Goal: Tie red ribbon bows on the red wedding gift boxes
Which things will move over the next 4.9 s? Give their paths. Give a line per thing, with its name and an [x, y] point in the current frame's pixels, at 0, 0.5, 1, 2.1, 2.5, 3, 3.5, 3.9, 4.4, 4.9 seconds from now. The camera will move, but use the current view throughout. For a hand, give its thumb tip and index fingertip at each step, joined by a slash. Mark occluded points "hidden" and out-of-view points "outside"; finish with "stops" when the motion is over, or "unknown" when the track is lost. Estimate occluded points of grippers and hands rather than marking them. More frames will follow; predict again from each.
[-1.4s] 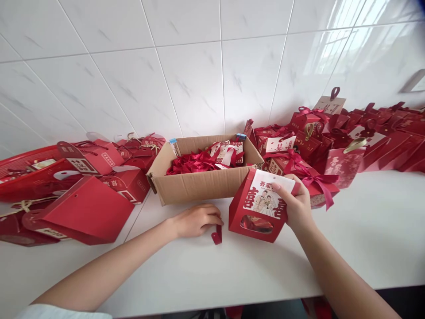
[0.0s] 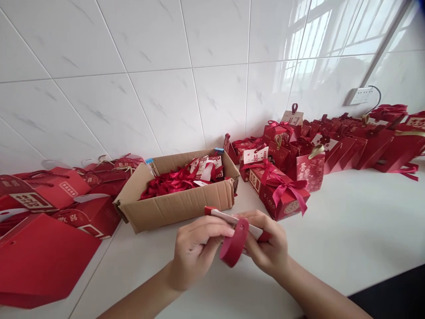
red gift box with window and white wedding card: [244, 229] [241, 231] [236, 231] [236, 238] [237, 237] [229, 243] [227, 244] [226, 246] [231, 246] [229, 258]
dark red handle strap: [235, 243] [232, 225] [234, 226] [245, 271] [248, 273] [239, 248] [238, 250] [239, 251] [244, 229] [237, 241]
left hand: [224, 233]/[236, 237] [224, 232]/[232, 240] [230, 244]/[236, 257] [219, 237]/[237, 241] [217, 236]/[235, 240] [211, 230]/[229, 235] [211, 228]/[230, 233] [211, 230]/[227, 233] [219, 236]/[223, 237] [215, 256]/[218, 256]
right hand: [242, 228]/[240, 228] [241, 228]/[241, 230] [239, 231]/[243, 239] [240, 235]/[236, 234] [238, 234]/[235, 231] [231, 226]/[228, 224] [229, 229]/[226, 226] [232, 232]/[225, 231] [234, 241]/[228, 238] [243, 259]/[228, 252]

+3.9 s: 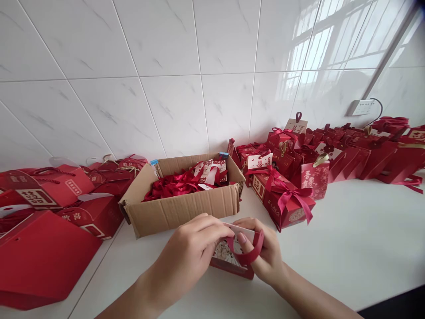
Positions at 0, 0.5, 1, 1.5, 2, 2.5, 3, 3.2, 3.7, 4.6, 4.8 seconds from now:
red gift box with window and white wedding card: [234, 252] [242, 251] [245, 262] [222, 245] [226, 242] [232, 246] [232, 245] [232, 243] [233, 241] [235, 283] [239, 277]
dark red handle strap: [248, 257] [253, 235] [247, 246] [241, 262] [247, 271] [247, 276] [249, 278] [253, 289] [251, 286] [244, 288] [241, 263]
left hand: [220, 234]/[236, 238] [228, 241]/[232, 242] [224, 261]/[227, 262] [222, 273]/[227, 274] [223, 273]/[228, 272] [227, 270]/[228, 254] [227, 274]/[228, 274] [227, 282]/[230, 285] [226, 275]/[239, 262] [214, 274]/[224, 276] [217, 265]/[223, 265]
right hand: [240, 237]/[234, 236] [242, 246]/[238, 243] [254, 265]/[238, 258] [237, 279]/[225, 253] [234, 283]/[229, 257] [242, 279]/[235, 266] [240, 279]/[233, 259] [237, 287]/[229, 267] [243, 272]/[230, 272] [232, 277]/[226, 283] [227, 281]/[228, 274]

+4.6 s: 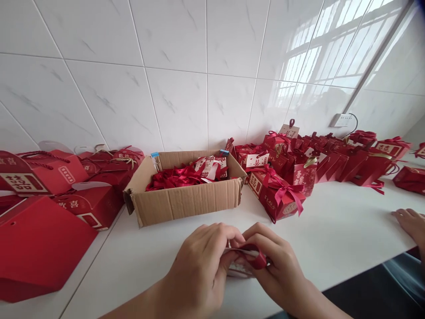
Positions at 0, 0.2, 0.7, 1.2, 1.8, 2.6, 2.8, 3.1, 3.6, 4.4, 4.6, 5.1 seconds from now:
red gift box with window and white wedding card: [239, 263] [241, 259] [246, 249] [254, 206] [234, 180] stops
dark red handle strap: [256, 257] [251, 239] [262, 221] [267, 185] [244, 156] hidden hidden hidden hidden hidden hidden hidden
open cardboard box of ribbons and cards: [186, 187] [186, 187] [186, 187] [166, 181] [166, 179] stops
red gift box with large satin bow: [276, 194] [276, 194] [276, 194] [276, 194] [276, 194] [276, 194] [276, 194] [276, 194] [267, 182] [268, 187] [264, 183] [264, 177]
left hand: [229, 249]/[241, 247] [230, 242]/[238, 240] [208, 201]/[199, 180] [183, 189]/[175, 186] [182, 187]/[174, 184] stops
right hand: [243, 252]/[239, 256] [238, 256]/[238, 251] [260, 260]/[256, 238] [257, 216]/[263, 208] [245, 152]/[250, 149] [245, 154]/[243, 149] [242, 161]/[242, 158] [253, 166]/[251, 158] [266, 200]/[271, 210] [253, 174]/[250, 164] [248, 171]/[249, 163] [257, 187]/[262, 171]

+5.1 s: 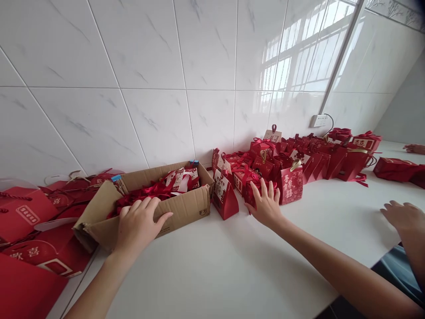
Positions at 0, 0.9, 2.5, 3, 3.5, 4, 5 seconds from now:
red gift box with window and white wedding card: [224, 195] [236, 189] [234, 184] stops
open cardboard box of ribbons and cards: [147, 204] [153, 204] [178, 221] [158, 196] stops
red gift box with large satin bow: [254, 188] [262, 194] hidden hidden hidden hidden hidden
white wedding card with red print: hidden hidden [212, 175] [229, 160] [230, 172] [200, 214] [184, 239]
plain red gift box: [27, 290] [27, 290] [27, 290] [39, 304] outside [191, 245] [188, 249]
left hand: [168, 210]/[159, 207] [168, 212]/[159, 209] [176, 237]/[172, 229] unknown
right hand: [248, 198]/[252, 181] [236, 205]/[231, 189] [228, 174]/[223, 164] [247, 161]/[247, 147] [247, 167]/[242, 156] [221, 195]/[197, 192] [190, 227]/[180, 226]

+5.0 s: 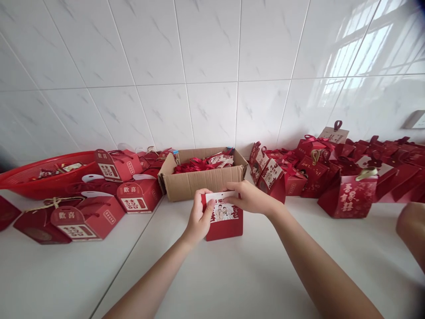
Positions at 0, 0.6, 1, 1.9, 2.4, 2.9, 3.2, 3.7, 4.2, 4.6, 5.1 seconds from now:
white wedding card with red print: [222, 207] [222, 207] [223, 207] [248, 211] [248, 211] [254, 194] [250, 203] [253, 201] [257, 199] [262, 199] [258, 192]
plain red gift box: [223, 217] [223, 218] [223, 217] [249, 221] [249, 221] [258, 203] [254, 210] [255, 210] [257, 209] [260, 209] [257, 202]
gold handle strap: hidden hidden hidden hidden hidden [216, 179] [239, 177] [253, 171] [255, 171] [257, 175] [256, 159]
left hand: [214, 199]/[211, 196] [217, 201]/[212, 196] [216, 200]/[212, 197] [210, 149]/[207, 148] [208, 140]/[206, 140] [215, 157]/[220, 159] [240, 174]/[253, 166] [249, 174]/[255, 170] [253, 171]/[256, 173] [253, 175]/[259, 178] [259, 164]/[257, 158]
right hand: [228, 200]/[220, 197] [229, 200]/[222, 198] [226, 202]/[224, 192] [253, 207]/[256, 212] [253, 206]/[257, 212] [260, 185]/[262, 184] [257, 205]/[257, 197] [259, 208]/[262, 199] [264, 206]/[267, 198] [274, 209]/[274, 199] [264, 185]/[267, 180]

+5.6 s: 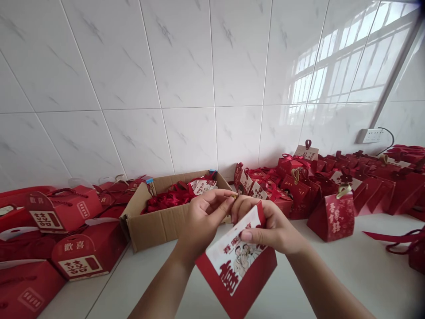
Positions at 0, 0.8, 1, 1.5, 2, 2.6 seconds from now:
white wedding card with red print: [237, 252] [219, 225] stops
plain red gift box: [239, 263] [219, 236] stops
gold handle strap: [230, 207] [178, 203] [178, 202] [180, 204] stops
left hand: [236, 198]/[238, 198] [180, 183]/[180, 180] [180, 184]/[181, 181] [186, 184]/[187, 181] [184, 184]/[186, 182] [189, 187]/[191, 185]
right hand: [241, 240]/[244, 231] [221, 220]/[227, 220] stops

